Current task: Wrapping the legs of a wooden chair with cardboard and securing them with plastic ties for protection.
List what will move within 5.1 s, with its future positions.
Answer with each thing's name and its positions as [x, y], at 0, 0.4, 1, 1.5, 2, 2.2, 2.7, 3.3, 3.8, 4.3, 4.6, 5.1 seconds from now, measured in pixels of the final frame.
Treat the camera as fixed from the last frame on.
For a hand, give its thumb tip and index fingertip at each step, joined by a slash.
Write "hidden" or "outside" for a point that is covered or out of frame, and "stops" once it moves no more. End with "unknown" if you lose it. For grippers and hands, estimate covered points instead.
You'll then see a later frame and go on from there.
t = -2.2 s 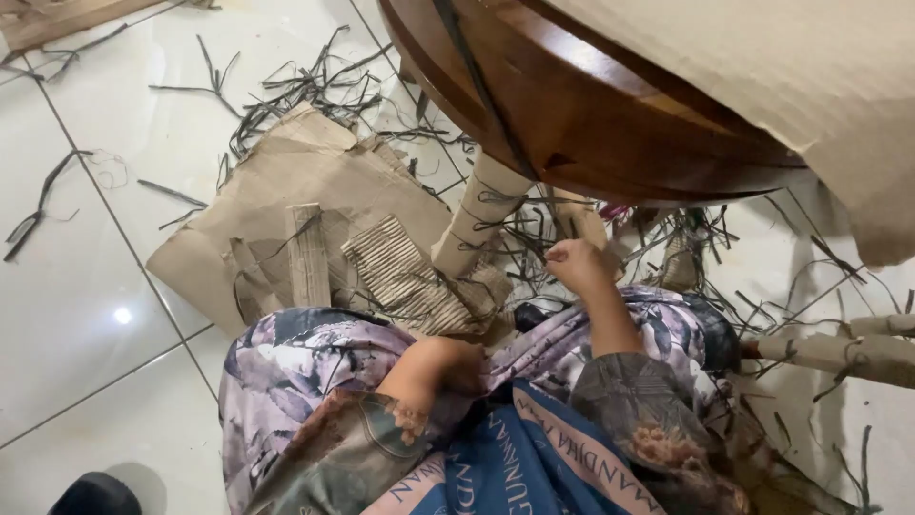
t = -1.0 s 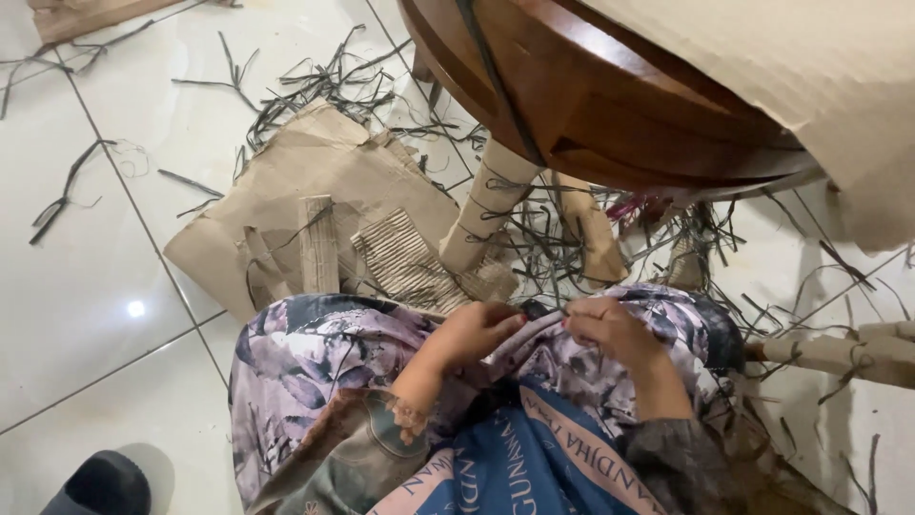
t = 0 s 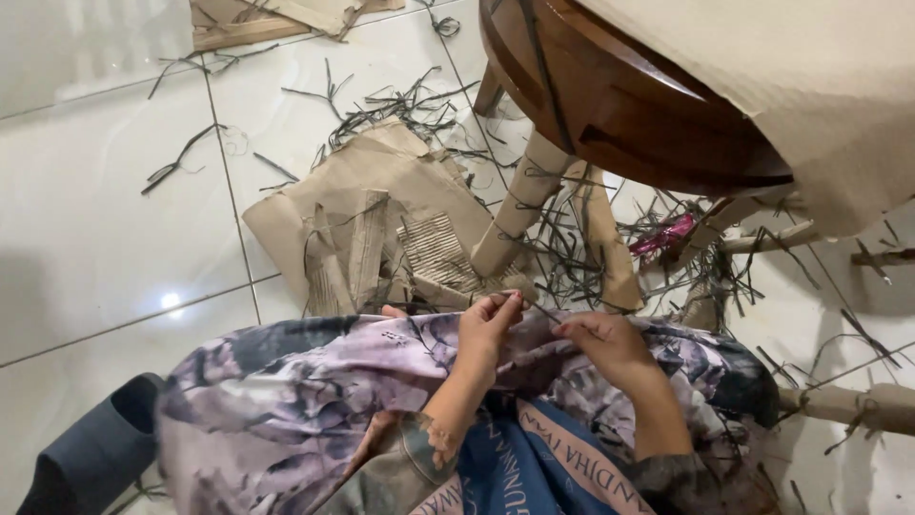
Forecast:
black plastic tie: [540, 310] [539, 329] [527, 317] [570, 280] [568, 261] [567, 271] [522, 267] [497, 279] [500, 284] stops
left hand: [519, 294]/[521, 301] [511, 330]/[505, 329] [494, 325]/[492, 323] [493, 333]/[494, 313] [464, 232]/[468, 196] [496, 237]/[513, 217] [482, 260]/[486, 257] [501, 286]/[496, 282] [502, 286]/[500, 284] [497, 294]/[496, 287] [500, 301]/[498, 287] [492, 290]/[492, 292]
right hand: [566, 328]/[559, 330] [576, 335]/[566, 335] [564, 318]/[561, 320] [598, 273]/[592, 269] [563, 247]/[556, 245] [546, 263]/[547, 273] [531, 275]/[531, 272] [496, 305]/[500, 311] [497, 304]/[514, 313] [502, 299]/[509, 292] stops

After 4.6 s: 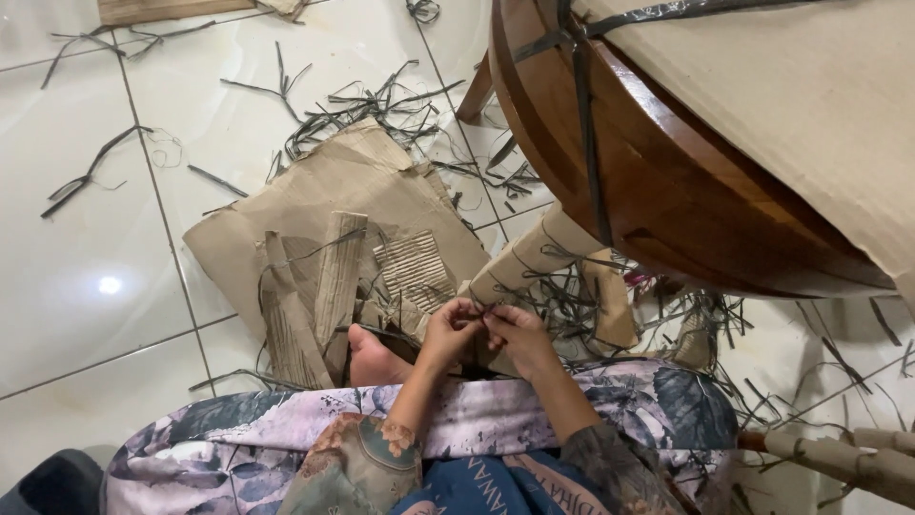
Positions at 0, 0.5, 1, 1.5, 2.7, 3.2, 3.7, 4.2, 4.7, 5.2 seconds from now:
black plastic tie: [482, 310] [484, 310] [483, 309] [489, 308] [504, 303] [502, 306] [507, 308] [495, 307] [490, 309] [487, 306]
right hand: [485, 319]/[488, 314] [490, 319]/[494, 316] [486, 326]/[492, 317] [488, 327]/[488, 320] [511, 311]/[510, 316] [525, 307]/[515, 317] [510, 322]/[513, 326] [497, 322]/[505, 320] [491, 317]/[494, 313] [494, 319]/[491, 309]

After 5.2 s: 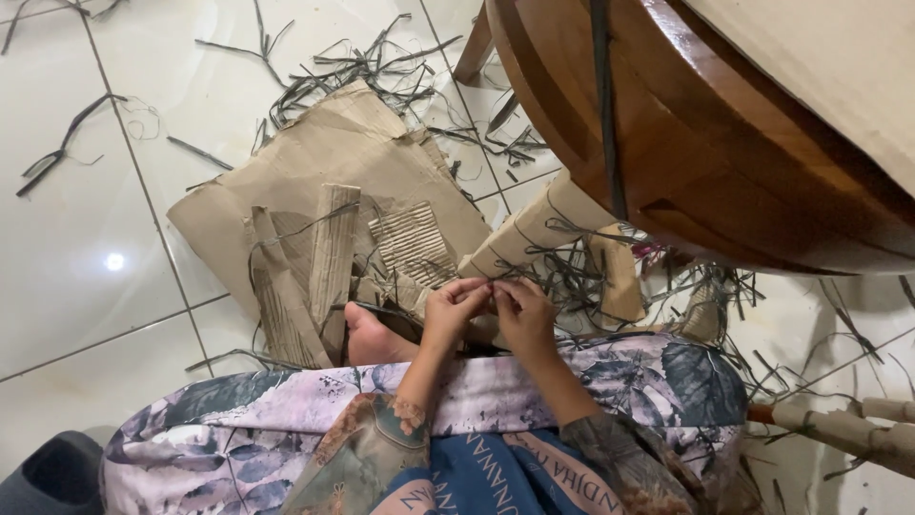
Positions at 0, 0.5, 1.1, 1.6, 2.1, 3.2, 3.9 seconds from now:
wooden chair with cardboard-covered seat: [718, 106] [718, 106] [718, 106] [718, 106] [718, 106] [718, 106] outside
black plastic tie: hidden hidden hidden hidden [444, 300] [533, 264] [656, 236]
narrow folded cardboard strip: [482, 328] [482, 328] [455, 312] [438, 291] [453, 294] [480, 308] [480, 308]
left hand: [488, 290]/[482, 279] [483, 285]/[483, 281] [449, 352]/[434, 354] [442, 341]/[443, 334] [448, 318]/[427, 298] [461, 333]/[453, 324] outside
right hand: [497, 295]/[494, 285] [504, 297]/[503, 288] [487, 314]/[490, 310] [475, 315]/[467, 290] [486, 310]/[481, 285] [549, 285]/[553, 280] [742, 206]/[726, 176]

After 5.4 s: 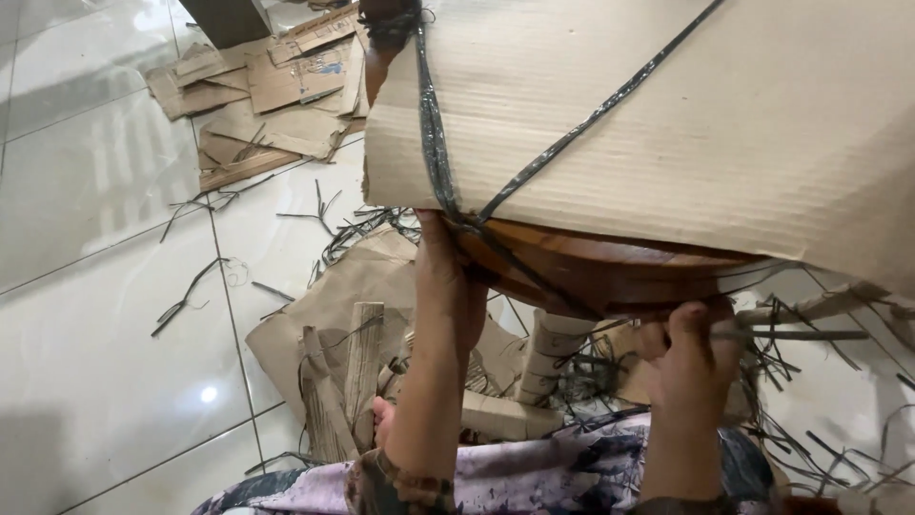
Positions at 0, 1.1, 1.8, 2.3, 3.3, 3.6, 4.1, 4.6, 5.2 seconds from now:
wooden chair with cardboard-covered seat: [615, 150] [645, 151] [624, 192] [658, 175] [626, 149] [637, 174] [639, 172] [688, 173] [696, 160]
black plastic tie: [786, 335] [538, 393] [469, 314] [500, 313] [521, 306] [524, 316] [512, 335] [697, 375] [749, 357]
left hand: [415, 214]/[471, 195] [430, 442]/[436, 424] [437, 446]/[439, 451] [443, 448]/[444, 448] [485, 360]/[457, 313] [484, 361]/[445, 310] [485, 371]/[444, 322] [472, 135]/[504, 126] [456, 190]/[487, 166]
right hand: [701, 309]/[692, 348] [499, 394]/[496, 378] [511, 267]/[517, 253] [578, 249]/[572, 266] [609, 215]/[610, 230] [602, 243]/[604, 257] [574, 270]/[572, 274] [646, 347]/[639, 322] [700, 350]/[707, 343]

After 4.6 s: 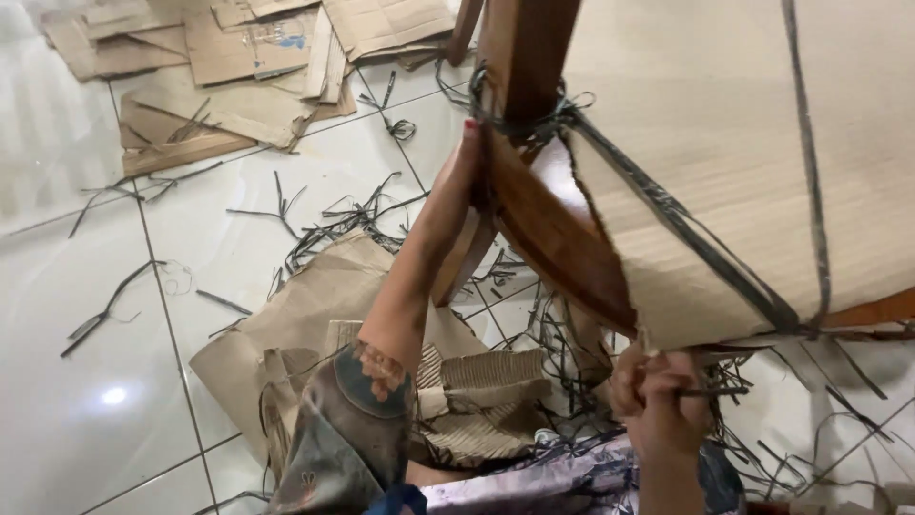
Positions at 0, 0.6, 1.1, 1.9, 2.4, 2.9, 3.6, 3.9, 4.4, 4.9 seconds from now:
wooden chair with cardboard-covered seat: [701, 179] [723, 165] [634, 142] [630, 179] stops
black plastic tie: [703, 391] [730, 357] hidden hidden hidden hidden hidden hidden [563, 373] [593, 349]
wide brown cardboard piece: [492, 381] [492, 381] [492, 381] [493, 381] [500, 402] [515, 417] [495, 346] [494, 363] [493, 353] [507, 325]
left hand: [467, 129]/[491, 116] [456, 199]/[478, 165] [515, 275]/[475, 253] [463, 462]/[469, 454] [448, 459]/[439, 417] [473, 447]/[479, 418] [446, 436]/[446, 428] [403, 430]/[392, 400] [502, 383]/[468, 326] [514, 341]/[463, 297]
right hand: [649, 361]/[639, 334] [684, 352]/[690, 345] [721, 304]/[707, 292] [523, 392]/[522, 365] [506, 414]/[511, 388] [517, 456]/[510, 405] [548, 355]/[551, 354] [547, 369]/[544, 371] [534, 367]/[535, 377] [559, 361]/[579, 333]

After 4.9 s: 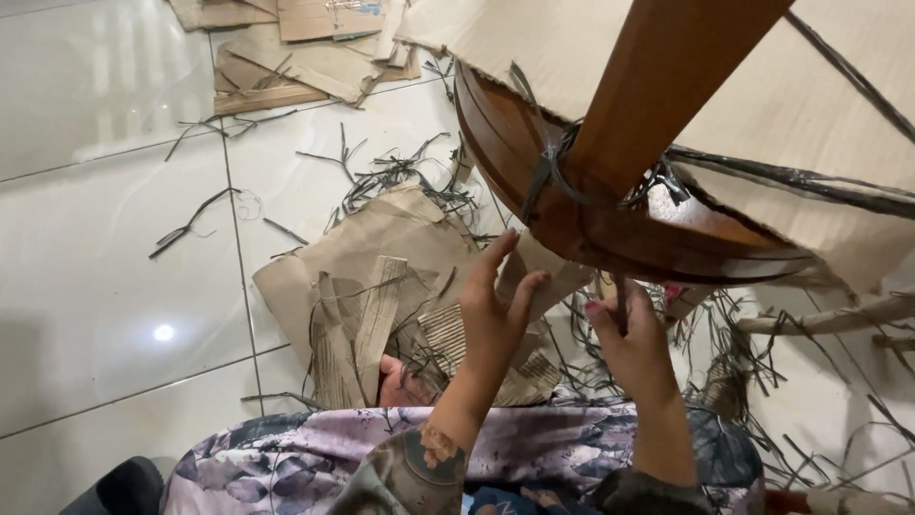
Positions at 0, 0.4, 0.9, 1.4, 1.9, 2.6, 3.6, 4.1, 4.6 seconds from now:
black plastic tie: [619, 303] [605, 318] [629, 312] [637, 330] [588, 278] [573, 282] [571, 285] [582, 294] [569, 285]
left hand: [548, 274]/[509, 228] [562, 288]/[532, 237] [566, 287]/[538, 238] [571, 277]/[534, 232] [569, 281]/[531, 234] [513, 254]/[536, 237] [555, 279]/[551, 275] [568, 295]/[580, 281] [566, 294]/[565, 294]
right hand: [587, 308]/[609, 291] [598, 357]/[611, 392] [622, 332]/[621, 308] [617, 310]/[617, 296] [591, 279]/[606, 272] [570, 296]/[574, 250] [560, 298]/[561, 247] [586, 333]/[563, 306] [578, 307]/[590, 283]

